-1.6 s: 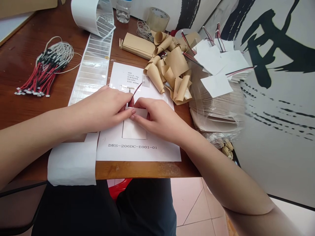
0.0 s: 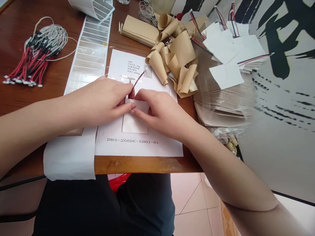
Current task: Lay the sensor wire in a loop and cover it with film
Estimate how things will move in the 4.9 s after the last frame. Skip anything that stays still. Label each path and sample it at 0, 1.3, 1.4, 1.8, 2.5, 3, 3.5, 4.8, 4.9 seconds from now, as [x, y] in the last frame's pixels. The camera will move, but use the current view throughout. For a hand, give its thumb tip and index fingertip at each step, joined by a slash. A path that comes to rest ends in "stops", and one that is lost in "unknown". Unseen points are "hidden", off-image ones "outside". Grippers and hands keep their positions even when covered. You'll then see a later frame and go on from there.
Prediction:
left hand: [132, 105]/[126, 105] [133, 108]/[124, 106] [133, 108]/[124, 106] [133, 108]/[123, 105] [128, 113]/[121, 104] [132, 109]/[120, 107] [134, 108]/[122, 108] [138, 108]/[127, 109] [138, 110]/[128, 110]
right hand: [132, 109]/[136, 108] [131, 112]/[134, 107] [131, 112]/[134, 107] [131, 111]/[134, 106] [131, 113]/[135, 108] [132, 111]/[137, 109] [136, 101]/[141, 110] [133, 106]/[147, 110] [134, 106]/[147, 110]

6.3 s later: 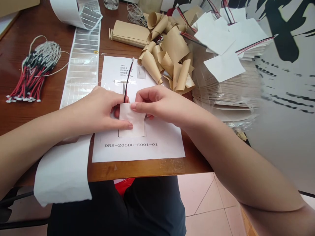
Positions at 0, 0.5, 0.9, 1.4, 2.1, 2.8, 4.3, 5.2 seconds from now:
left hand: [132, 126]/[116, 117] [136, 122]/[117, 118] [132, 116]/[115, 116] [130, 123]/[121, 117] [132, 123]/[112, 122] [130, 128]/[114, 123] [124, 144]/[116, 131] [134, 110]/[128, 114]
right hand: [130, 107]/[146, 110] [126, 102]/[147, 108] [129, 112]/[140, 113] [129, 113]/[143, 112] [126, 114]/[143, 110] [118, 119]/[142, 110] [124, 124]/[135, 115] [134, 114]/[143, 104]

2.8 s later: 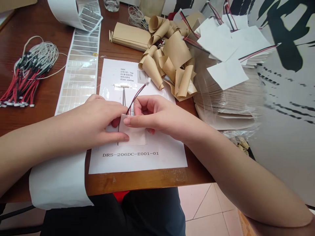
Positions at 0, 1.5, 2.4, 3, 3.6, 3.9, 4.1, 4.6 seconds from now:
white film pad with sensor wire: [132, 130] [130, 132] [137, 126] [121, 95] [118, 107] [129, 88] [141, 76] [245, 79]
left hand: [130, 136]/[113, 130] [124, 154]/[115, 139] [137, 121]/[129, 122] [128, 96]/[118, 100] [120, 83]/[91, 103] [127, 83]/[109, 93] [114, 73]/[107, 94] [120, 90]/[111, 102]
right hand: [118, 128]/[144, 118] [125, 135]/[137, 123] [137, 128]/[146, 114] [131, 79]/[129, 93] [109, 114]/[125, 124] [114, 101]/[137, 123] [132, 82]/[155, 104] [245, 89]/[258, 78]

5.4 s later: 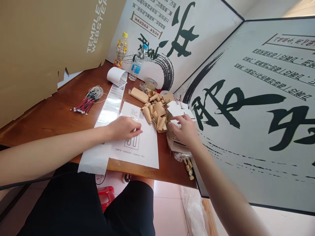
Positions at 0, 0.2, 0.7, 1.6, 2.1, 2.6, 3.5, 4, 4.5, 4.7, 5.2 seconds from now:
white film pad with sensor wire: [178, 120] [178, 119] [178, 116] [178, 118] [176, 115] [177, 119] [176, 101] [179, 119] [178, 119] [177, 118] [181, 115]
left hand: [140, 131]/[132, 134] [143, 144]/[134, 144] [142, 141]/[133, 141] [142, 140]/[133, 142] [142, 140]/[133, 142] [142, 140]/[133, 142] [140, 119]/[138, 120] [143, 123]/[131, 129] [136, 107]/[122, 116] [131, 100]/[118, 110] [124, 94]/[113, 105]
right hand: [172, 122]/[172, 120] [166, 121]/[168, 115] [167, 117]/[171, 113] [170, 113]/[173, 111] [167, 115]/[171, 113] [170, 112]/[173, 111] [176, 105]/[172, 107] [180, 113]/[181, 118] [175, 114]/[176, 115] [179, 110]/[178, 112] [140, 115]/[141, 113]

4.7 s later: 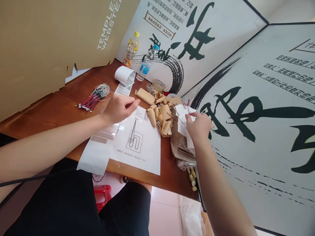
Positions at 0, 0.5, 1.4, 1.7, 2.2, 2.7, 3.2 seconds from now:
brown paper-backed film sheet: [145, 96] [145, 96] [141, 95] [142, 95] [143, 96] [142, 115] [152, 111]
left hand: [138, 100]/[124, 110] [131, 93]/[119, 103] [136, 103]/[126, 112] [136, 104]/[125, 112] [137, 104]/[129, 111] [143, 111]/[139, 113] [151, 101]/[140, 107]
right hand: [188, 115]/[186, 116] [146, 116]/[147, 114] [140, 98]/[143, 94] unknown

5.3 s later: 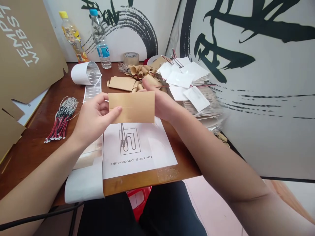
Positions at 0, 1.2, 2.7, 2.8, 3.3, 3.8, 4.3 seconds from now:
brown paper-backed film sheet: [132, 107] [138, 137] [138, 140] stops
left hand: [123, 109]/[119, 104] [131, 130]/[127, 128] [129, 132]/[127, 130] [130, 132]/[127, 130] [130, 131]/[127, 131] [130, 140]/[131, 140] [131, 142]/[131, 135]
right hand: [144, 73]/[137, 100] [137, 128]/[140, 124] [137, 135]/[140, 127] [137, 135]/[140, 128] [138, 136]/[142, 127] [138, 135]/[143, 127] [136, 130]/[141, 125]

